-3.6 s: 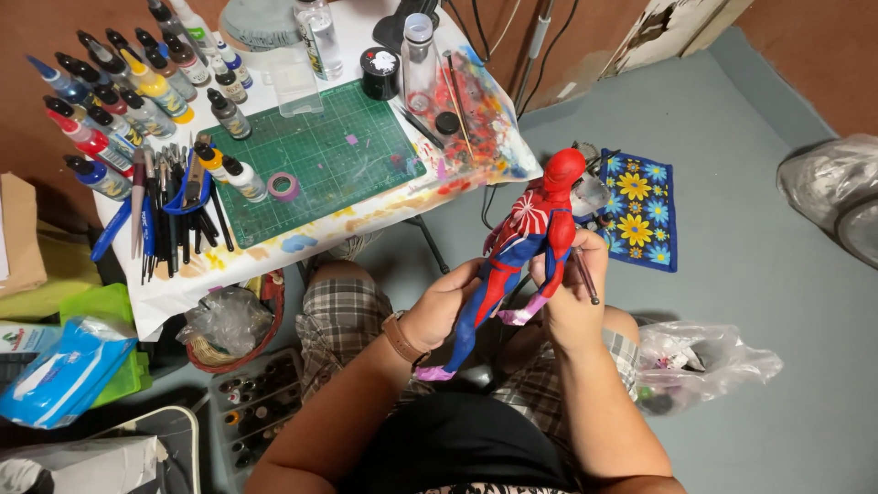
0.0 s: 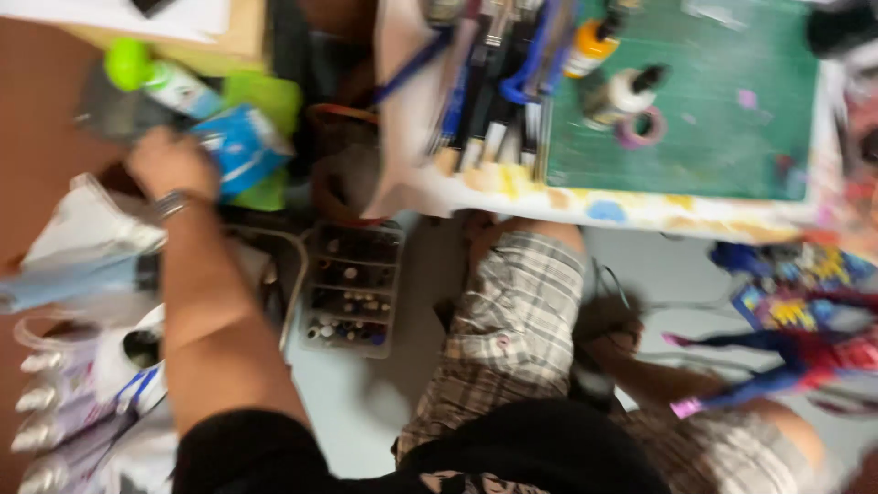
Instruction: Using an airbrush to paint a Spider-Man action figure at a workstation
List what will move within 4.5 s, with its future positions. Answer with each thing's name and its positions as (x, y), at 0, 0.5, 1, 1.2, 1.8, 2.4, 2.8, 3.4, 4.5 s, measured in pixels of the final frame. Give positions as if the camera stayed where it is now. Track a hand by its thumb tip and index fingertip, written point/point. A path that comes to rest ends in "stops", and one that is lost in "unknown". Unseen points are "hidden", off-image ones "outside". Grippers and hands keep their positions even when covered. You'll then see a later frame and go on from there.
Spider-Man action figure: hidden (840, 325) outside outside outside outside outside outside (838, 368)
white paper tissue: hidden hidden (607, 418) outside (860, 455) (875, 455) (837, 463) (813, 423) (777, 418)
left hand: (194, 148)/(192, 155) (305, 209)/(304, 201) (546, 478)/(522, 454) (792, 481)/(791, 460) (827, 419)/(868, 435) (876, 493)/outside (811, 442)/(826, 446) (798, 406)/(805, 397) (826, 376)/(838, 303)

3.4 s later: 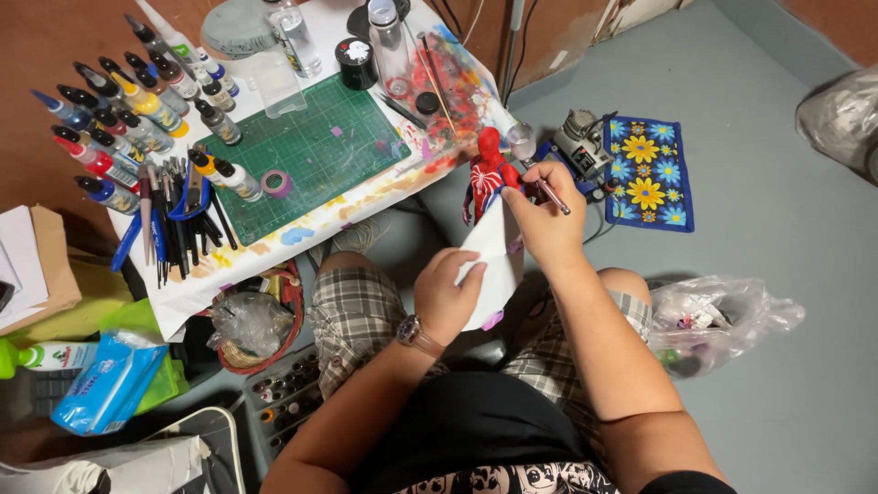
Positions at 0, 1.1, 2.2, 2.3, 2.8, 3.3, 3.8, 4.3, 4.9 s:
Spider-Man action figure: (487, 188) (474, 228) (476, 229) (474, 231) (464, 237) (473, 250) (476, 263) (473, 269) (472, 229)
airbrush with paint cup: (542, 185) (537, 202) (533, 212) (531, 213) (520, 216) (537, 223) (544, 235) (539, 233) (645, 264)
white paper tissue: (488, 268) (476, 280) (478, 268) (477, 269) (473, 281) (488, 303) (479, 305) (479, 308) (487, 264)
left hand: (480, 264)/(472, 256) (473, 236)/(452, 194) (480, 262)/(456, 235) (481, 264)/(453, 237) (477, 250)/(453, 227) (473, 261)/(478, 243) (471, 278)/(471, 252) (465, 286)/(465, 255) (467, 253)/(460, 219)
right hand: (508, 191)/(527, 179) (499, 212)/(517, 198) (496, 212)/(516, 203) (494, 213)/(513, 204) (485, 218)/(503, 208) (496, 231)/(522, 214) (501, 236)/(526, 226) (501, 230)/(524, 223) (624, 254)/(648, 248)

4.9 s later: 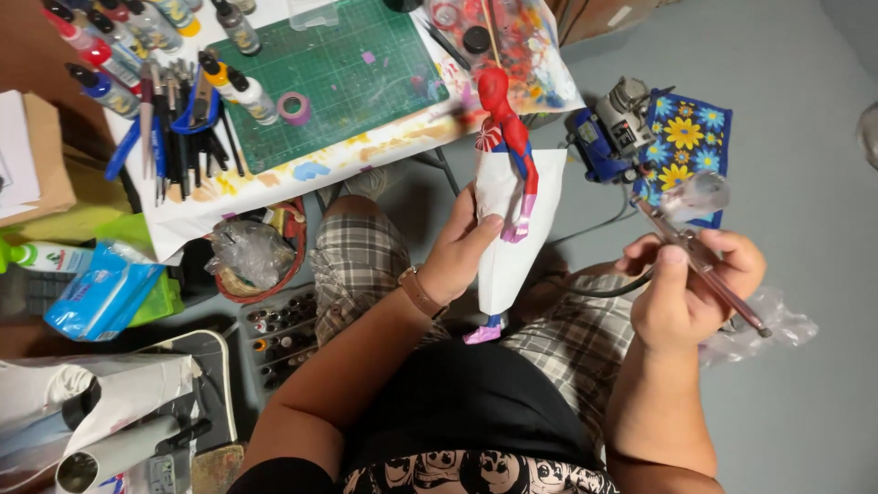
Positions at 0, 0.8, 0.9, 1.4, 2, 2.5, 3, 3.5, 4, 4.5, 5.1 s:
Spider-Man action figure: (505, 192) (521, 242) (519, 242) (519, 243) (523, 247) (528, 248) (515, 183) (529, 172) stops
airbrush with paint cup: (700, 263) (693, 266) (684, 264) (614, 216) (631, 216) (634, 218) (691, 256) (641, 264) (637, 254) stops
white paper tissue: (514, 233) (528, 287) (528, 287) (516, 277) (520, 277) (524, 278) (518, 215) (527, 202) stops
left hand: (496, 218)/(492, 178) (509, 299)/(517, 227) (511, 305)/(517, 226) (512, 307)/(508, 226) (516, 327)/(509, 232) (515, 329)/(505, 242) (513, 252)/(499, 180) (528, 239)/(502, 164) stops
right hand: (677, 248)/(708, 246) (676, 258)/(688, 244) (665, 252)/(674, 239) (564, 233)/(604, 212) (575, 225)/(620, 205) (581, 221)/(623, 203) (669, 239)/(688, 226) (618, 248)/(630, 228) (613, 239)/(623, 222) (617, 240)/(627, 224) (620, 243)/(634, 228)

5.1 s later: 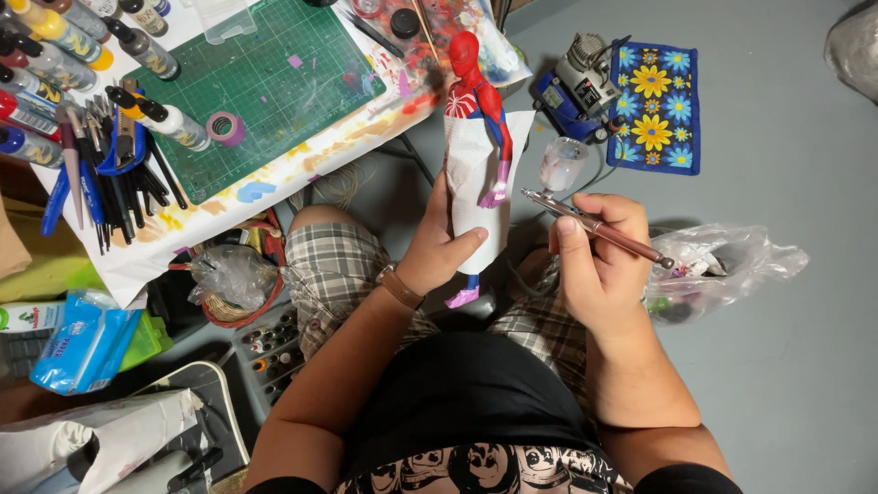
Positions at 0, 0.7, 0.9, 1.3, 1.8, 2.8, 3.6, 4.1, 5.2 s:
white paper tissue: (479, 189) (480, 191) (479, 192) (480, 192) (480, 193) (480, 192) (494, 215) stops
left hand: (487, 228)/(448, 153) (486, 229)/(448, 155) (485, 229)/(447, 154) (486, 231)/(450, 156) (487, 231)/(452, 156) (485, 230)/(452, 156) (479, 235)/(473, 174) stops

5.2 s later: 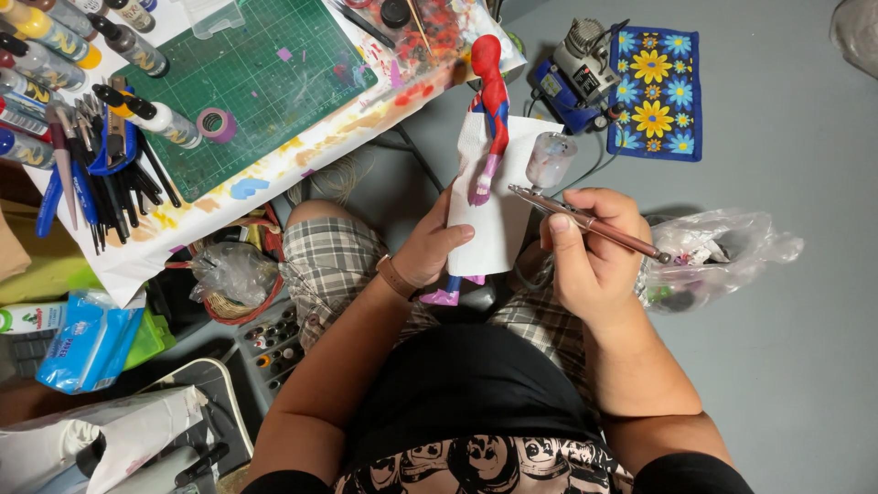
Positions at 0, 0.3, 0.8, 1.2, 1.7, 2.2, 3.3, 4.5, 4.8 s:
Spider-Man action figure: (483, 159) (487, 161) (500, 162) (501, 162) (501, 164) (495, 169) (474, 164) stops
white paper tissue: (491, 209) (495, 212) (505, 227) (505, 228) (505, 228) (502, 221) (474, 189) stops
left hand: (473, 228)/(469, 170) (470, 235)/(481, 188) (475, 240)/(502, 207) (469, 242)/(492, 210) (470, 244)/(492, 211) (475, 237)/(487, 197) (488, 217)/(448, 155) stops

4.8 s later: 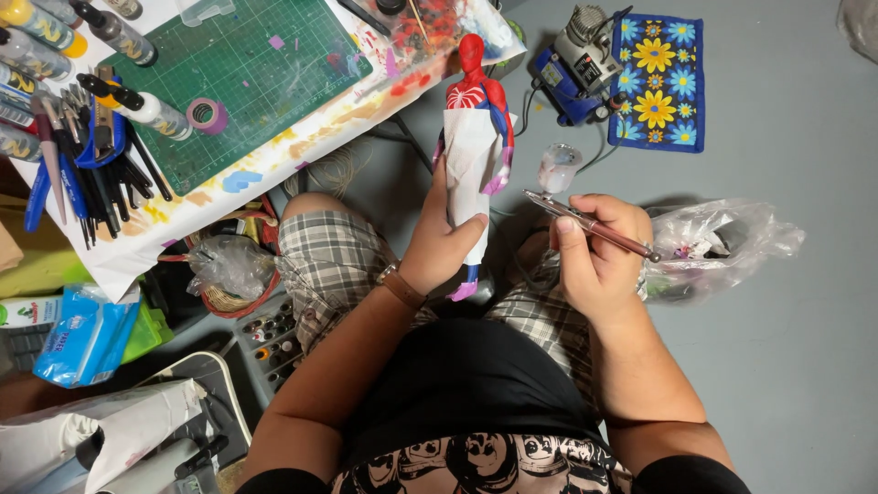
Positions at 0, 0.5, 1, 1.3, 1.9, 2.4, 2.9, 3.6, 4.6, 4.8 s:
Spider-Man action figure: (472, 156) (472, 155) (471, 154) (472, 153) (473, 154) (473, 154) (472, 157) (482, 162) (476, 132) (476, 132)
airbrush with paint cup: (589, 224) (588, 223) (595, 221) (595, 220) (594, 219) (591, 219) (600, 224) (615, 239) (616, 252) (606, 245)
white paper tissue: (469, 181) (469, 179) (468, 179) (468, 178) (468, 178) (469, 178) (468, 182) (477, 187) (465, 160) (465, 158)
left hand: (489, 211)/(441, 144) (488, 212)/(441, 144) (488, 213)/(441, 146) (487, 211)/(440, 143) (487, 212)/(441, 144) (487, 214)/(442, 146) (485, 211)/(443, 146) (487, 221)/(450, 149) (456, 210)/(429, 154) (453, 209)/(428, 150)
right hand: (564, 211)/(576, 194) (562, 212)/(574, 193) (571, 209)/(580, 194) (569, 207)/(580, 193) (571, 205)/(579, 193) (567, 207)/(577, 192) (578, 217)/(594, 206) (596, 229)/(613, 221) (597, 241)/(607, 219) (581, 233)/(594, 208)

